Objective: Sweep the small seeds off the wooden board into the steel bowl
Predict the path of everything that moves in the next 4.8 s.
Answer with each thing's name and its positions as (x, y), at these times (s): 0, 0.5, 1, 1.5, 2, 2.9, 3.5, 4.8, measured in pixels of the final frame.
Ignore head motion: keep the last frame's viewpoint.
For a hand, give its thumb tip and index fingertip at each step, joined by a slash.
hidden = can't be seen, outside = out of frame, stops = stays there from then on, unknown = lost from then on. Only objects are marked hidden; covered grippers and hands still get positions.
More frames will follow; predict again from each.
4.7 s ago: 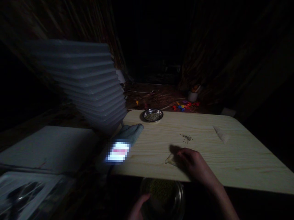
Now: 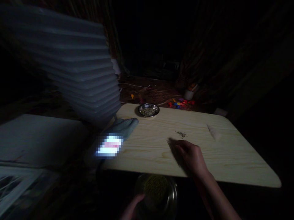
steel bowl of green beans: (156, 197) (158, 197) (161, 197) (163, 198) (165, 197) (164, 198) (164, 198) (160, 200)
clear plastic scraper: (174, 144) (192, 133) (187, 150) (180, 152) (178, 144) (158, 166) (181, 152) (181, 167)
right hand: (178, 147)/(176, 144) (197, 132)/(194, 131) (194, 149)/(191, 148) (189, 153)/(185, 153) (189, 145)/(186, 146) (167, 162)/(162, 162) (192, 152)/(190, 152) (189, 168)/(185, 167)

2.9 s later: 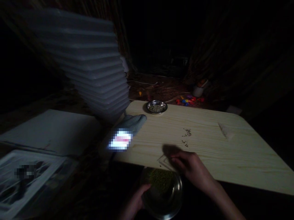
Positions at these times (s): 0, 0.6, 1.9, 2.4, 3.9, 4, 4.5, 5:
steel bowl of green beans: (172, 193) (171, 193) (168, 194) (165, 194) (159, 189) (159, 192) (162, 192) (163, 192)
clear plastic scraper: (166, 161) (190, 149) (189, 164) (178, 164) (193, 151) (191, 148) (192, 148) (203, 146)
right hand: (175, 159)/(170, 158) (202, 150)/(198, 150) (198, 166)/(193, 165) (193, 167)/(188, 167) (207, 156)/(204, 154) (203, 153)/(200, 152) (199, 151)/(196, 150) (215, 148)/(213, 147)

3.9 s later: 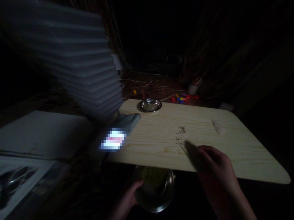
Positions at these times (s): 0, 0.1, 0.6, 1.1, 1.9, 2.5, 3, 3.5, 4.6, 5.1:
steel bowl of green beans: (154, 188) (155, 190) (157, 190) (158, 190) (160, 191) (158, 191) (155, 189) hidden (159, 191) (160, 191)
clear plastic scraper: (187, 148) (185, 145) (186, 145) (197, 142) (189, 147) (177, 142) (170, 147) (174, 146) (188, 133) (177, 138)
right hand: (200, 152)/(197, 151) (196, 150)/(194, 148) (192, 148)/(190, 147) (208, 144)/(206, 143) (198, 149)/(194, 148) (186, 143)/(182, 143) (180, 148)/(177, 147) (187, 147)/(184, 147) (196, 134)/(194, 134) (187, 136)/(184, 137)

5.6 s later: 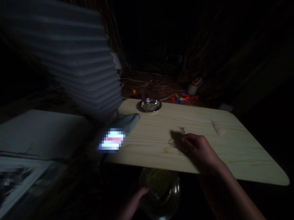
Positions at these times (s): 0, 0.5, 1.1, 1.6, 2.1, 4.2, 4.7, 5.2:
steel bowl of green beans: (160, 193) (160, 193) (161, 194) (157, 192) (151, 188) hidden (157, 192) (157, 192)
clear plastic scraper: (175, 142) (181, 147) (171, 160) (164, 142) (158, 150) (158, 156) (171, 159) (167, 162)
small green seeds: (178, 136) (179, 136) (181, 130) stops
right hand: (184, 140)/(181, 141) (189, 148)/(185, 148) (180, 161)/(175, 161) (172, 142)/(169, 143) (166, 150)/(162, 152) (167, 158)/(164, 160) (182, 159)/(177, 157) (177, 163)/(174, 165)

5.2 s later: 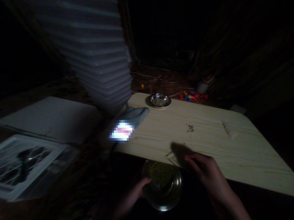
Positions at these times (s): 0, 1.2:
clear plastic scraper: (175, 158) (190, 144)
right hand: (186, 160)/(181, 161) (201, 148)/(196, 146)

